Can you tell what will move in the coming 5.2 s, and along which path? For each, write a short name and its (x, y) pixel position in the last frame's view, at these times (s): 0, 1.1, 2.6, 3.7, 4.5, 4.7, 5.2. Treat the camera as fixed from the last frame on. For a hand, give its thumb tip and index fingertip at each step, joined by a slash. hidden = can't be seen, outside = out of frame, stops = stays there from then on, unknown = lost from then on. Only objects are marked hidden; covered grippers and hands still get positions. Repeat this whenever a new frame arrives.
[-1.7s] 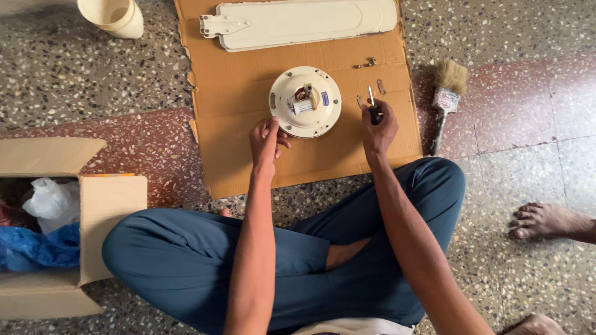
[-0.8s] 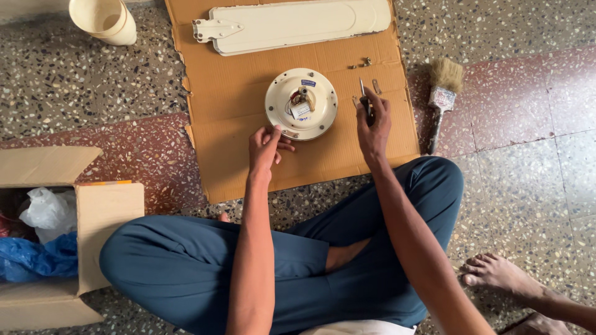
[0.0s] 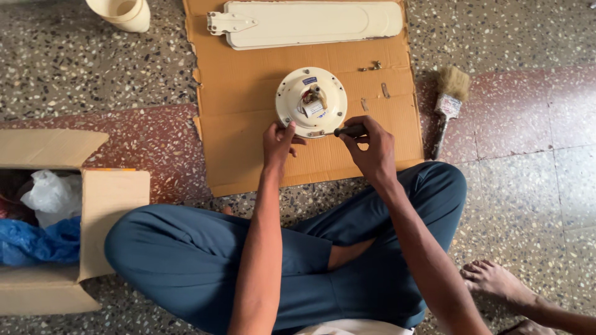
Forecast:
black-handled screwdriver: (351, 131) (340, 129) (333, 125) (327, 130) (330, 125) (330, 124) (322, 126)
right hand: (342, 135)/(347, 124) (333, 135)/(336, 123) (328, 130)/(330, 122) (325, 135)/(322, 130) (324, 127)/(329, 115) (325, 121)/(334, 114) (319, 127)/(321, 119)

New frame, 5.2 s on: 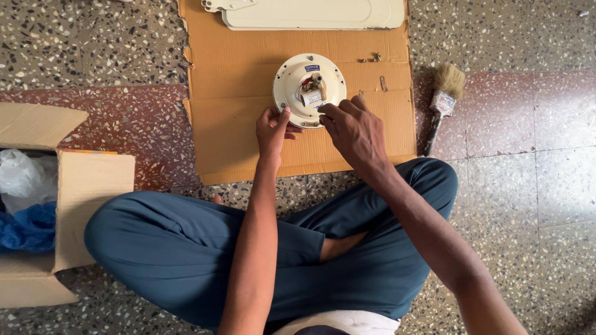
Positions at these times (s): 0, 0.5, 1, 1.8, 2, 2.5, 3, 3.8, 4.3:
right hand: (321, 119)/(324, 111) (324, 120)/(337, 108) (327, 123)/(342, 117) (333, 126)/(338, 120) (327, 130)/(340, 122) (334, 125)/(340, 121) (328, 132)/(335, 121) (326, 129)/(338, 124) (335, 126)/(336, 122)

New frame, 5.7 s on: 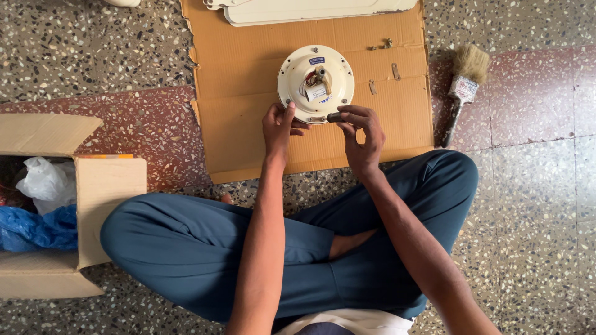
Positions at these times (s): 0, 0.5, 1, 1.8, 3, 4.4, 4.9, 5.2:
right hand: (339, 120)/(345, 115) (338, 120)/(337, 114) (327, 129)/(332, 118) (334, 120)/(335, 115) (333, 126)/(331, 120) (332, 121)/(342, 117) (337, 120)/(343, 117) (341, 119)/(345, 116)

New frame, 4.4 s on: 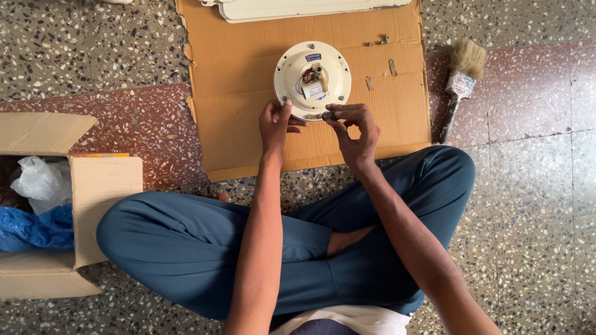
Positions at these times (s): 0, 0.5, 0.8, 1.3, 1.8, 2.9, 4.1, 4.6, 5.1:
right hand: (329, 118)/(338, 113) (334, 117)/(340, 113) (338, 116)/(341, 113) (347, 115)/(342, 109) (334, 119)/(342, 114) stops

